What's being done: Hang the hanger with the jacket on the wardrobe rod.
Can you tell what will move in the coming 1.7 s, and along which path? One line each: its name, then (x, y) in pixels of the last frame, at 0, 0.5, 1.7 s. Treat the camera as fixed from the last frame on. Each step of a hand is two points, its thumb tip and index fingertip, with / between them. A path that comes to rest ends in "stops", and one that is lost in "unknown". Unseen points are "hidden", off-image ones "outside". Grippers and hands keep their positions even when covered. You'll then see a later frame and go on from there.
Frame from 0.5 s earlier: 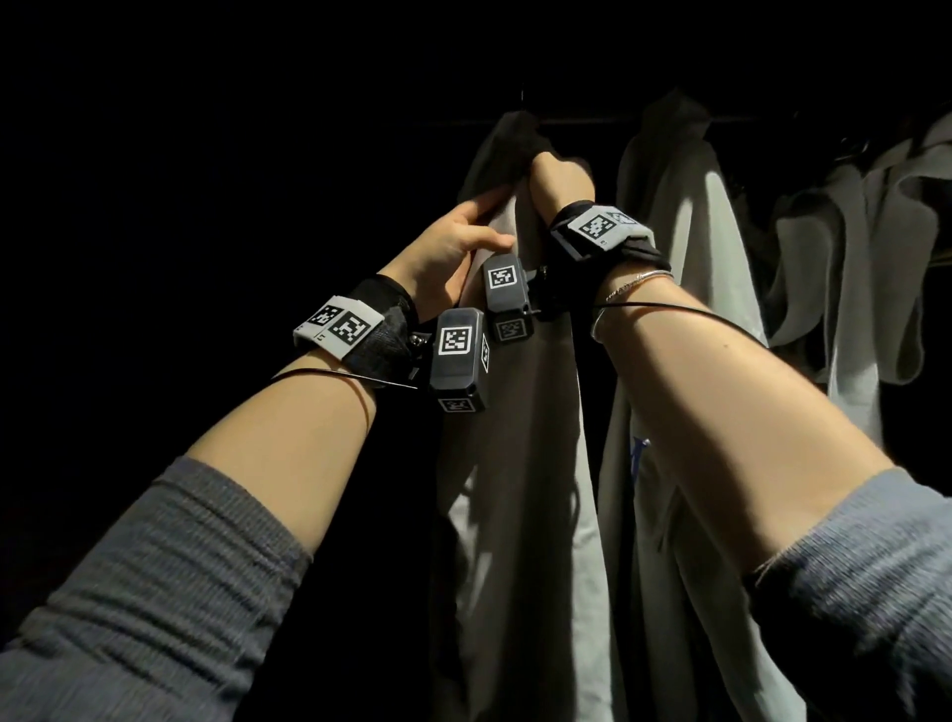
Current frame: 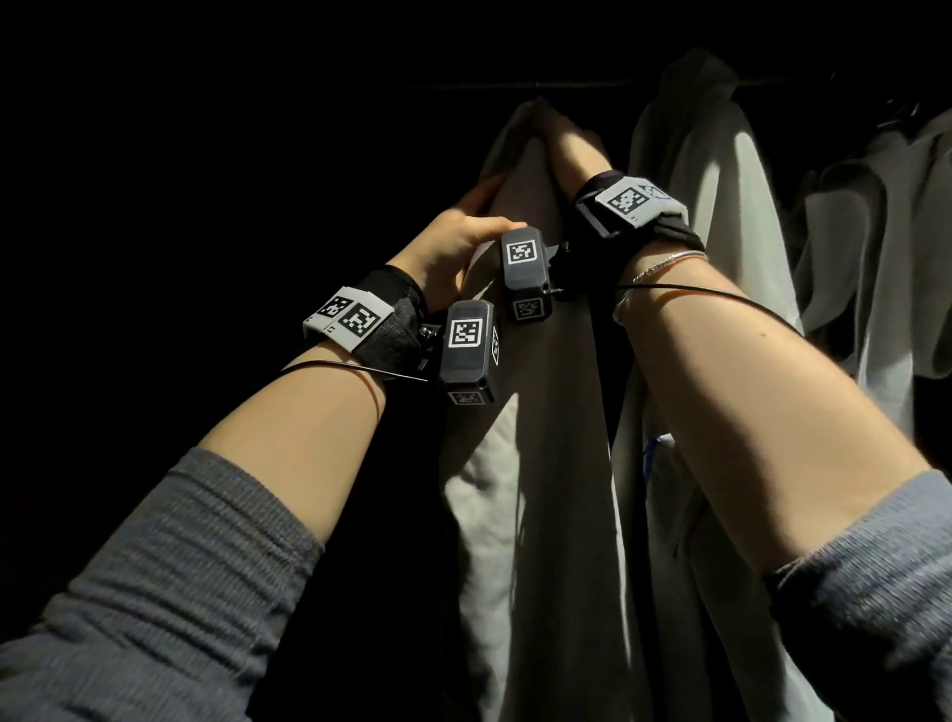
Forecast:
light grey jacket on a hanger: (538, 447) (374, 595) outside
left hand: (531, 232)/(526, 208) (286, 369)/(286, 343) outside
right hand: (541, 104)/(530, 131) (238, 306)/(283, 352) outside

